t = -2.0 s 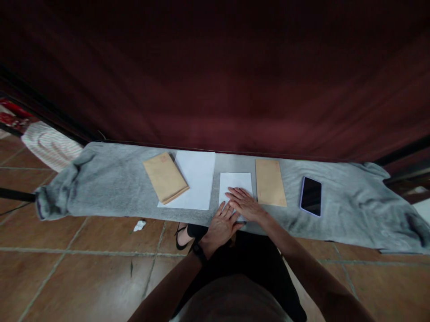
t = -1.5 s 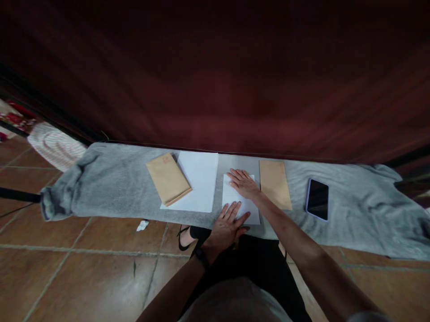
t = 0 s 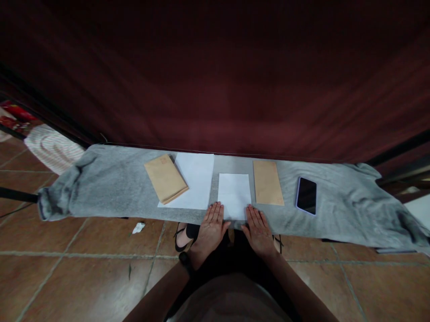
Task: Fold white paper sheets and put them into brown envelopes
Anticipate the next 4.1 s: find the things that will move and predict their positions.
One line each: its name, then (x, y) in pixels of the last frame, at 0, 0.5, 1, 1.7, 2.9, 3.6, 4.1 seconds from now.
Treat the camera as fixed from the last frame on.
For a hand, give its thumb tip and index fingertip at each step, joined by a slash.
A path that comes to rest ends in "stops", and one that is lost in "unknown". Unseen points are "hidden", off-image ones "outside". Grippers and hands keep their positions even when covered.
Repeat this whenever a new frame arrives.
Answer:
left hand: (229, 222)/(225, 204) (239, 196)/(231, 182) (232, 190)/(227, 177) (229, 187)/(224, 177) (229, 222)/(222, 204) (235, 236)/(233, 215) (229, 238)/(226, 215)
right hand: (243, 226)/(247, 209) (243, 226)/(246, 209) (244, 222)/(246, 206) (236, 185)/(242, 176) (242, 224)/(248, 208) (241, 233)/(243, 215) (248, 234)/(250, 217)

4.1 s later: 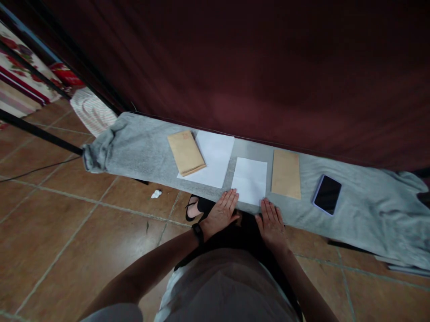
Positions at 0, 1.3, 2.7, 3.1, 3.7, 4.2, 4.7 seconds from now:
folded white paper sheet: (250, 181) (250, 180) (249, 180) (254, 150) (247, 183) stops
left hand: (238, 217)/(239, 196) (248, 182)/(248, 170) (240, 166)/(242, 156) (241, 146)/(237, 132) (229, 198)/(243, 199) (257, 193)/(261, 185) (255, 176)/(255, 166)
right hand: (257, 218)/(262, 202) (253, 186)/(257, 175) (260, 165)/(259, 162) (270, 148)/(266, 148) (260, 208)/(249, 201) (257, 209)/(249, 199) (257, 208)/(249, 196)

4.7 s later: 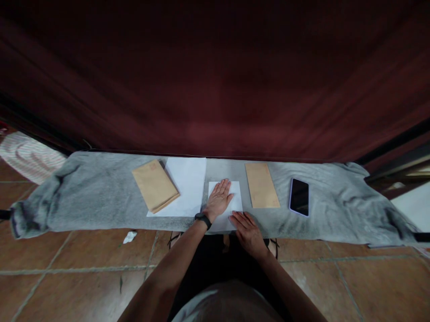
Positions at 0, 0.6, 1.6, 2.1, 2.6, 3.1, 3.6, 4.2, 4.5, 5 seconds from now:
left hand: (232, 195)/(231, 184) (223, 208)/(222, 196) (214, 231)/(220, 219) (213, 230)/(221, 217) (211, 218)/(215, 213) (216, 208)/(214, 211) (212, 201)/(212, 200) (211, 197)/(213, 196) (220, 201)/(218, 191) (235, 197)/(231, 186)
right hand: (239, 230)/(229, 219) (239, 230)/(230, 219) (217, 222)/(214, 207) (235, 226)/(236, 209) (250, 214)/(245, 213) (250, 189)/(246, 189) (229, 219)/(225, 205) (228, 227)/(225, 211) stops

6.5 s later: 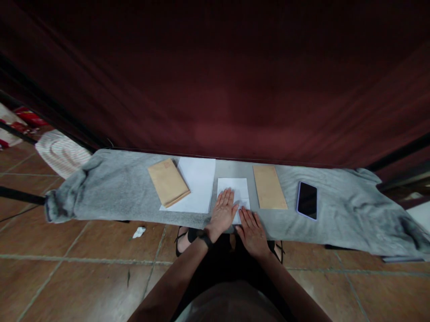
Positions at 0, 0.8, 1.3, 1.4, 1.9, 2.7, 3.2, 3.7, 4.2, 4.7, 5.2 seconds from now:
left hand: (236, 206)/(232, 193) (228, 229)/(230, 216) unknown

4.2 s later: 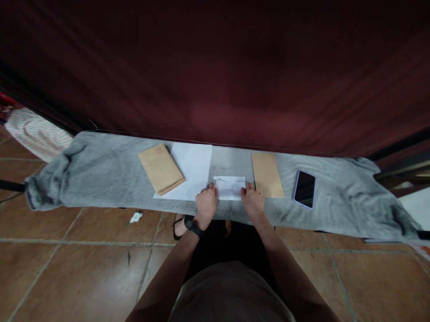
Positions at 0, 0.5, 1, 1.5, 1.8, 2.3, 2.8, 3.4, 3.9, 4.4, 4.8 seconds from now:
left hand: (215, 190)/(213, 189) (215, 186)/(213, 186) (215, 185)/(213, 185) (215, 184)/(213, 184) (215, 184)/(212, 183) (214, 185)/(212, 184) (238, 194)/(235, 183) (226, 199)/(223, 185) (224, 199)/(226, 185) (224, 198)/(223, 184) (230, 209)/(233, 195)
right hand: (244, 190)/(248, 188) (244, 186)/(249, 182) (244, 185)/(248, 180) (230, 191)/(232, 183) (231, 191)/(233, 182) (229, 192)/(233, 181) (231, 196)/(232, 182) (234, 194)/(238, 182) (228, 201)/(229, 188) (234, 208)/(241, 193) (239, 209)/(242, 194)

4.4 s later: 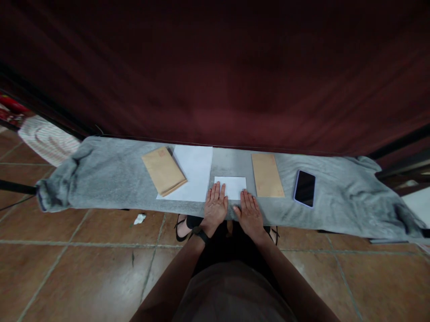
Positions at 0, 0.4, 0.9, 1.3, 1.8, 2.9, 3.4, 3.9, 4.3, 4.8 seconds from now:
left hand: (225, 198)/(224, 185) (231, 209)/(234, 195) (230, 213)/(235, 199) (232, 214)/(234, 200) (230, 217)/(225, 198) (228, 192)/(224, 180) (228, 192)/(225, 180) (231, 203)/(232, 189) (228, 206)/(231, 190) (227, 210)/(222, 193)
right hand: (235, 208)/(242, 193) (239, 209)/(243, 194) (233, 211)/(234, 197) (234, 213)/(238, 198) (239, 213)/(244, 198) (234, 191)/(242, 179) (235, 190)/(243, 179) (236, 192)/(241, 181) (230, 207)/(235, 192) (238, 211)/(244, 195)

